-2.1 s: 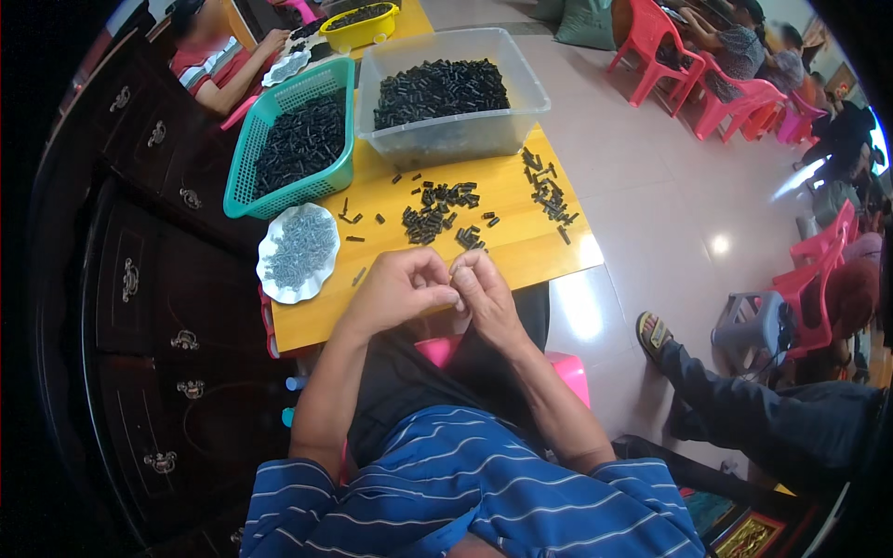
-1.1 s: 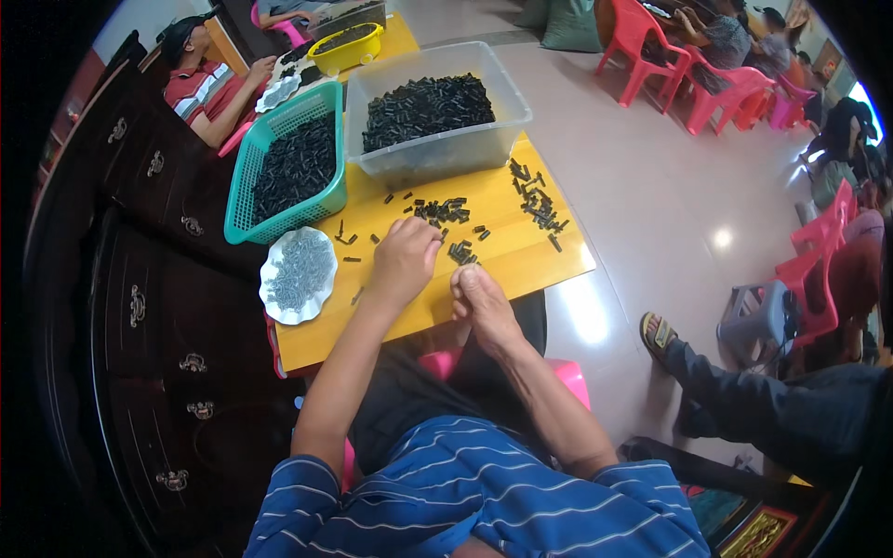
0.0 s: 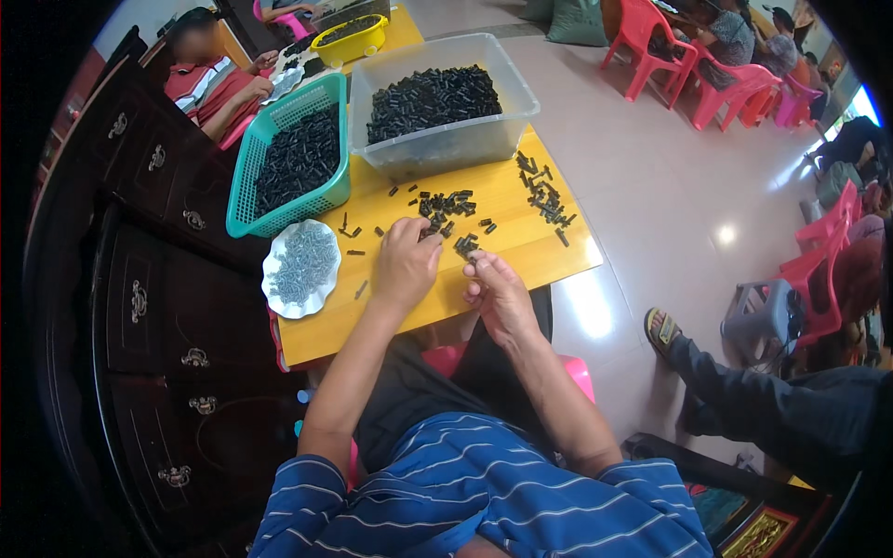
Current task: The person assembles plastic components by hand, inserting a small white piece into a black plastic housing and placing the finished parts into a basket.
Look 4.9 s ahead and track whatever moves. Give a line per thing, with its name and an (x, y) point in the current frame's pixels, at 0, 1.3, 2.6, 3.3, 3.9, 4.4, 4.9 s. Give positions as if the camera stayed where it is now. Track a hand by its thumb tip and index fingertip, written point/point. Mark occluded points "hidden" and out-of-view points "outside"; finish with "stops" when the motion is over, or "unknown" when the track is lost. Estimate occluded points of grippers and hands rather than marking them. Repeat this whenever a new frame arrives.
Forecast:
small black plastic housing: (472, 259) (474, 260) (437, 285) (438, 290) (433, 286) (438, 287) (432, 282)
left hand: (437, 247)/(437, 236) (481, 325)/(485, 312) (424, 283)/(424, 276) (430, 289)/(433, 268) (431, 296)/(435, 256) (438, 294)/(439, 267) (437, 285)/(434, 265)
right hand: (481, 256)/(474, 252) (484, 257)/(474, 251) (446, 281)/(441, 277) (445, 287)/(441, 284) (443, 290)/(435, 289) (448, 284)/(442, 286) (455, 274)/(440, 279)

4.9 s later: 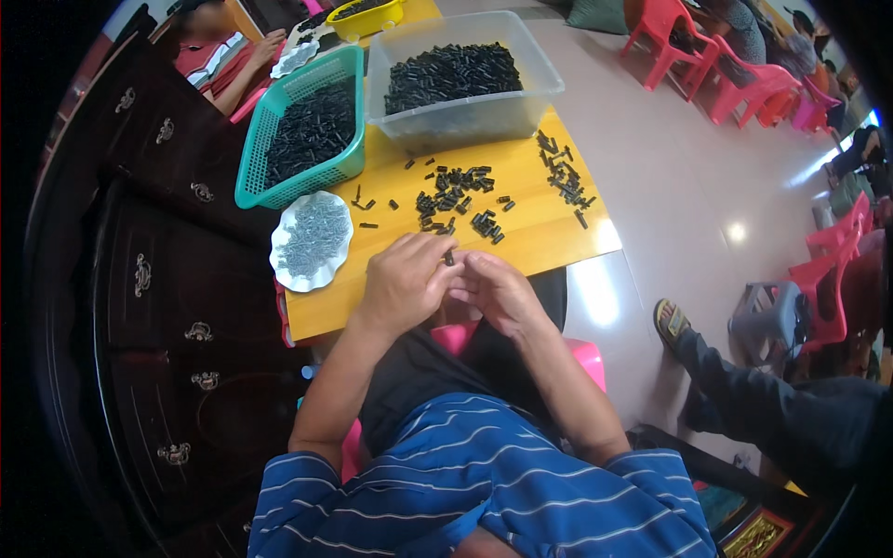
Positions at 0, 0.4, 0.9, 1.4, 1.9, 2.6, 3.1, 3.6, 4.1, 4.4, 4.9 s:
small black plastic housing: hidden hidden hidden hidden hidden (458, 236) (468, 243) (485, 250) (497, 238) stops
left hand: (455, 261)/(452, 240) (428, 298)/(438, 295) (381, 218)/(381, 196) (429, 234)/(428, 222) (425, 232)/(421, 229) (455, 239)/(453, 232) (462, 246)/(459, 238) (472, 247)/(472, 238) (465, 220)/(465, 216) (467, 208)/(465, 206) (471, 211)/(467, 211)
right hand: (472, 251)/(457, 256) (510, 235)/(493, 237) (498, 238)/(484, 242) (499, 236)/(483, 241) (499, 236)/(484, 242) (499, 236)/(483, 242) (489, 239)/(482, 238) (495, 234)/(485, 239) (508, 228)/(497, 229) (508, 225)/(496, 227) (505, 232)/(494, 232)

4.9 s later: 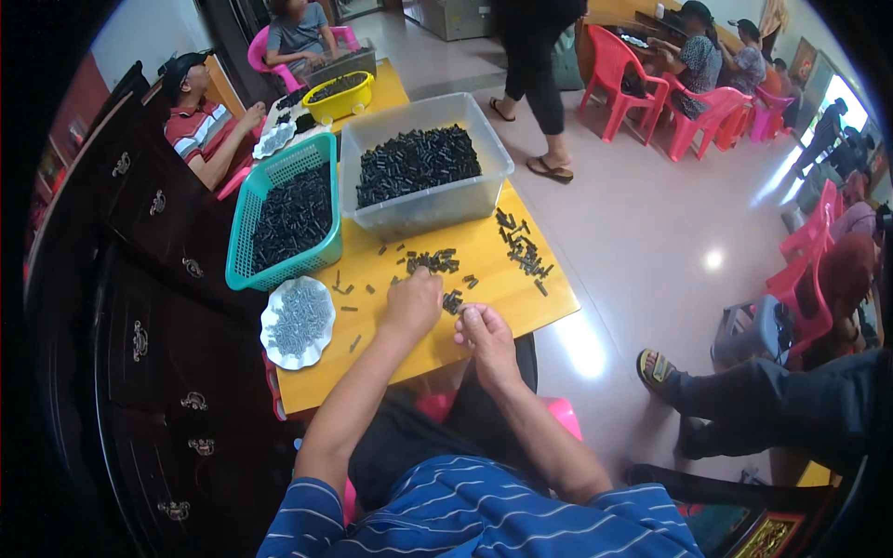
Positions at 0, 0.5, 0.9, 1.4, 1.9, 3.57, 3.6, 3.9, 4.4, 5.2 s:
left hand: (438, 288)/(434, 288) (435, 280)/(432, 279) (434, 304)/(431, 302) (424, 340)/(424, 337) (422, 337)/(421, 334) (412, 336)/(407, 328) (411, 336)/(407, 328) (406, 333)/(407, 321) (409, 335)/(407, 331) (411, 331)/(411, 331)
right hand: (468, 306)/(459, 306) (465, 303)/(457, 304) (455, 312)/(446, 317) (435, 330)/(431, 342) (432, 331)/(427, 342) (444, 320)/(439, 321) (444, 320)/(439, 321) (443, 323)/(438, 322) (434, 333)/(429, 330) (429, 338)/(428, 334)

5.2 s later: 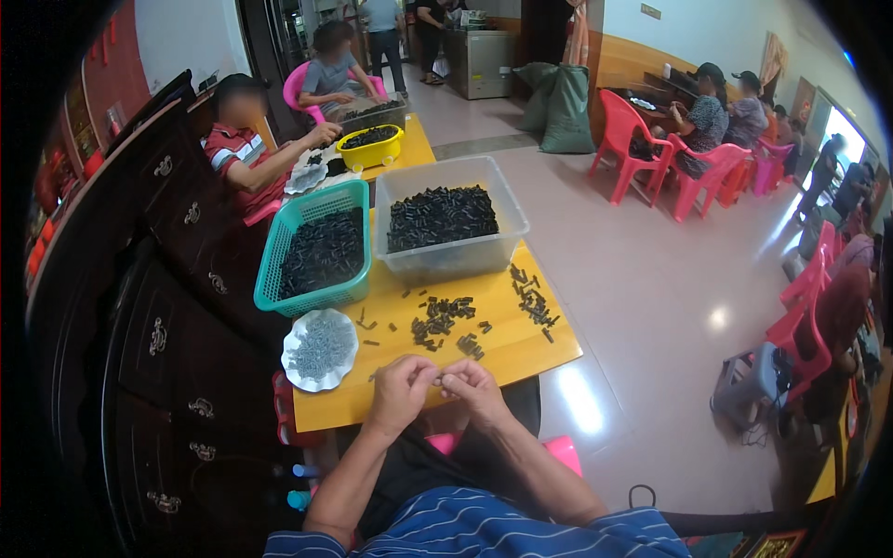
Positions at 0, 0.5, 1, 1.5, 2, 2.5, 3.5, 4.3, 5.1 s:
left hand: (431, 367)/(431, 366) (438, 370)/(436, 368) (439, 377)/(439, 371) (434, 375)/(436, 371) (433, 380)/(438, 373) (433, 378)/(438, 372) (442, 387)/(445, 363) (448, 384)/(447, 360) (446, 380)/(448, 359)

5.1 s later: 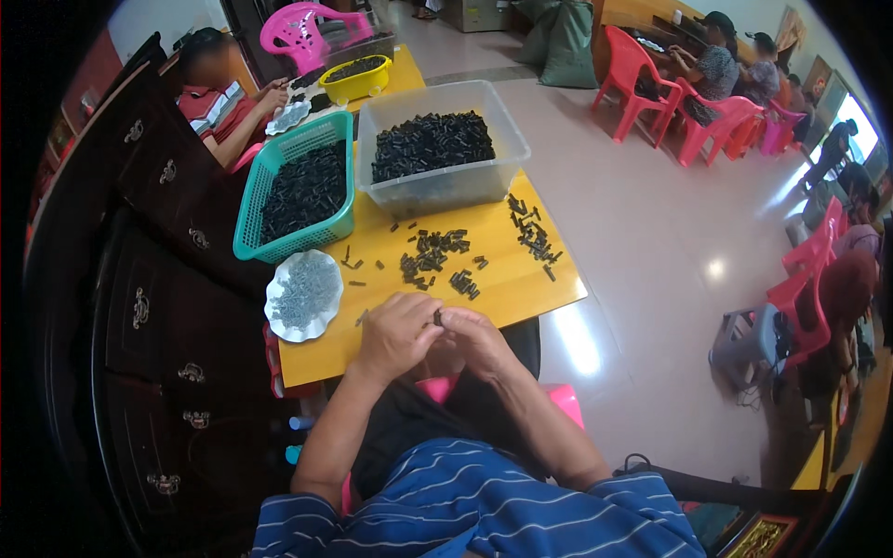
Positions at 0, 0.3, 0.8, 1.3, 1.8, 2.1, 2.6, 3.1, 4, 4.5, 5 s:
left hand: (437, 325)/(439, 302) (443, 327)/(446, 303) (447, 327)/(449, 302) (445, 320)/(445, 295) (448, 322)/(447, 299) (442, 323)/(444, 301) (449, 319)/(451, 306) (447, 319)/(443, 308) (432, 317)/(425, 324) (445, 322)/(434, 299) (441, 326)/(437, 305)
right hand: (446, 308)/(433, 315) (446, 310)/(435, 320) (448, 310)/(435, 318) (455, 303)/(436, 306) (458, 306)/(440, 308) (456, 308)/(436, 310) (460, 306)/(440, 313) (454, 304)/(440, 319) (441, 315)/(442, 338) (447, 306)/(433, 323) (447, 304)/(435, 320)

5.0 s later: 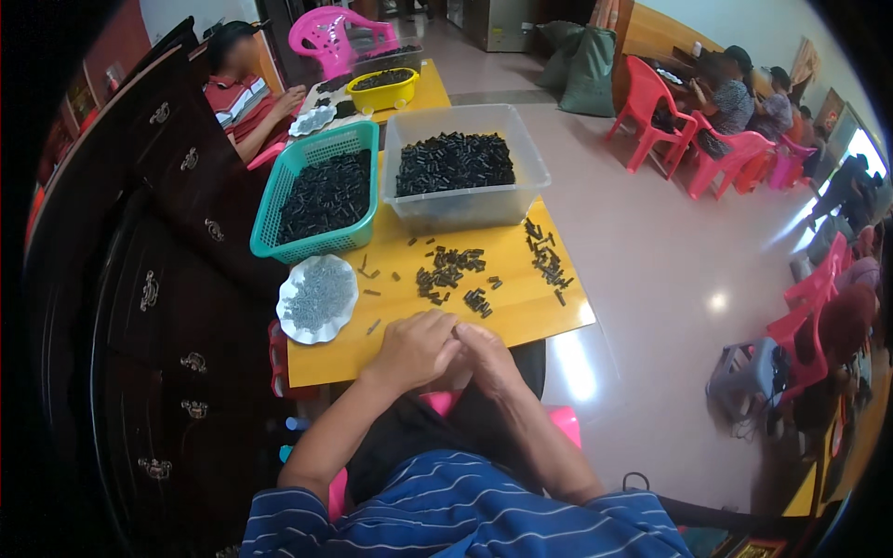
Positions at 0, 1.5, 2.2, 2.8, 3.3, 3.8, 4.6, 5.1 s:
left hand: (455, 341)/(453, 320) (370, 290)/(372, 276) (382, 329)/(382, 318) (399, 342)/(397, 335) (399, 343)/(398, 336) (399, 344)/(398, 336) (410, 344)/(412, 328) (406, 342)/(403, 339)
right hand: (462, 320)/(448, 335) (442, 347)/(439, 360) (444, 353)/(444, 363) (482, 287)/(486, 285) (466, 263)/(462, 259) (461, 259)/(460, 257) (418, 335)/(421, 343) (449, 305)/(454, 307)

